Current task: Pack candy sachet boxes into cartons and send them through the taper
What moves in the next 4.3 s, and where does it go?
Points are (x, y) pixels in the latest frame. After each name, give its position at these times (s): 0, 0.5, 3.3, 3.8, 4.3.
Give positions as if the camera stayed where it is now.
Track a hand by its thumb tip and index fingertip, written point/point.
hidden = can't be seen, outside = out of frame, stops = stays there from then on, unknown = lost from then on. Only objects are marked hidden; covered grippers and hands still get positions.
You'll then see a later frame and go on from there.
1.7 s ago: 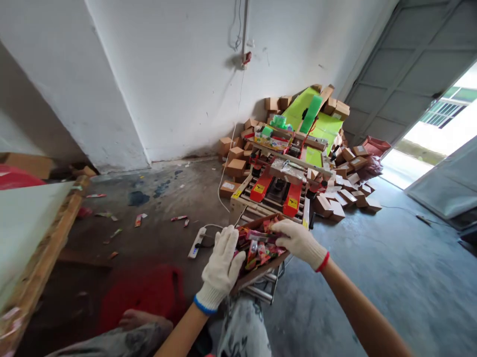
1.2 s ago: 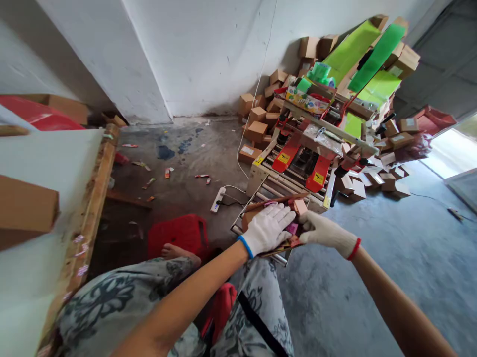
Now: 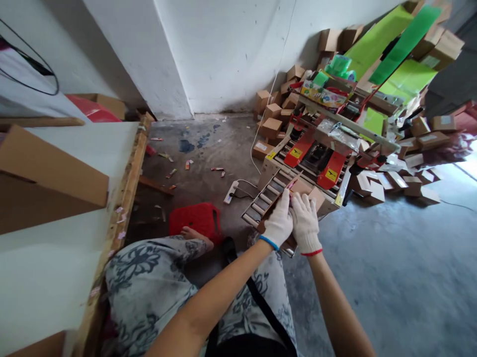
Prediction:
brown carton of candy sachets: (43, 183) (43, 183) outside (51, 176) (285, 211)
left hand: (292, 212)/(288, 192) (283, 195)/(288, 189) outside/(9, 254) unknown
right hand: (292, 208)/(293, 197) (294, 207)/(291, 208) (42, 180)/(53, 179) (155, 187)/(164, 183) (317, 210)/(319, 202)

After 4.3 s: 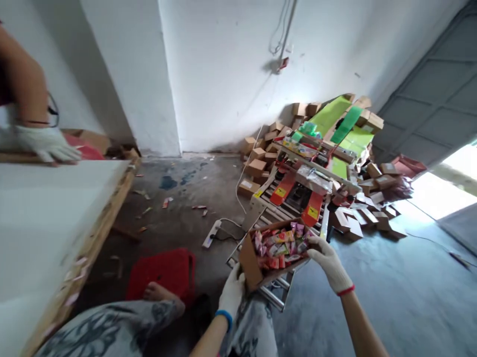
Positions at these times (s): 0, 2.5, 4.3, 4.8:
brown carton of candy sachets: hidden hidden (11, 219) (170, 221)
right hand: (306, 249)/(306, 240) (288, 243)/(288, 228) (66, 207)/(83, 202) (245, 210)/(241, 213)

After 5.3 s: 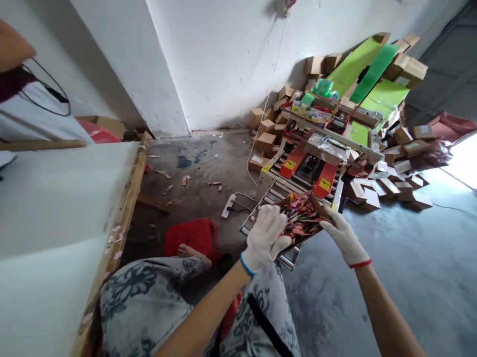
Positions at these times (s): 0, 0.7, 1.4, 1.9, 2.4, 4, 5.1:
brown carton of candy sachets: (296, 219) (285, 220) (293, 221) (295, 220) (290, 226) hidden hidden
brown carton of candy sachets: outside outside outside outside outside outside (278, 221)
right hand: (320, 223)/(323, 206) (296, 224)/(305, 222) (285, 219)/(280, 206) (292, 219)/(287, 220) (288, 238)/(299, 219) outside (306, 212)/(308, 212)

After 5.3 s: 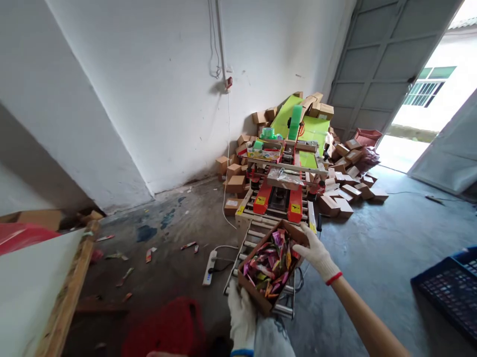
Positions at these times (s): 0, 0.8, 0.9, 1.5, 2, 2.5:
brown carton of candy sachets: (270, 266) (268, 262) (268, 260) (274, 270) (277, 266) (271, 253)
left hand: (243, 289)/(229, 273) (254, 263)/(256, 244) (255, 261)/(250, 239) (253, 266)/(253, 254) (268, 266)/(269, 251) (258, 255)/(263, 248)
right hand: (296, 245)/(298, 228) (273, 240)/(278, 246) (273, 239)/(278, 245) (260, 267)/(257, 254) (276, 257)/(269, 253) (259, 326)/(263, 266)

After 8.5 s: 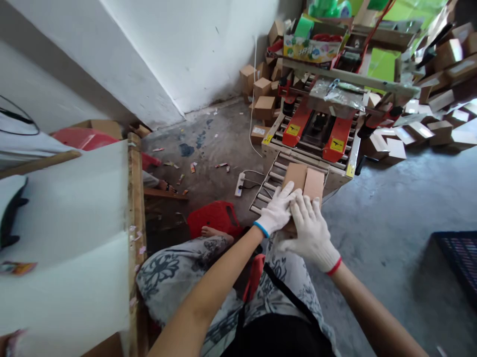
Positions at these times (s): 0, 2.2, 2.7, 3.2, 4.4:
brown carton of candy sachets: hidden outside (233, 210) (303, 198) (295, 204)
right hand: (286, 225)/(291, 197) outside (272, 178)/(275, 172) (349, 178)/(348, 172) (306, 191)/(316, 178)

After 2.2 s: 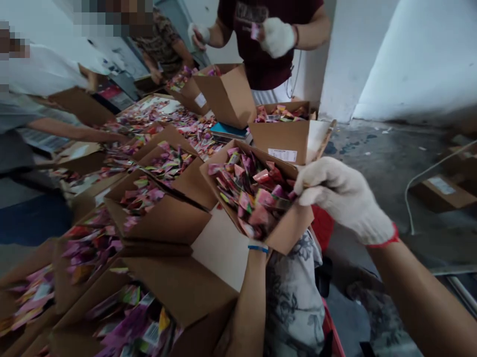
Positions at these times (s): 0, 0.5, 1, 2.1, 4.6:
brown carton of candy sachets: (257, 193) outside outside outside hidden
brown carton of candy sachets: (282, 132) (282, 132) (282, 132) (282, 132) (283, 149)
right hand: (298, 198)/(315, 196) outside unknown

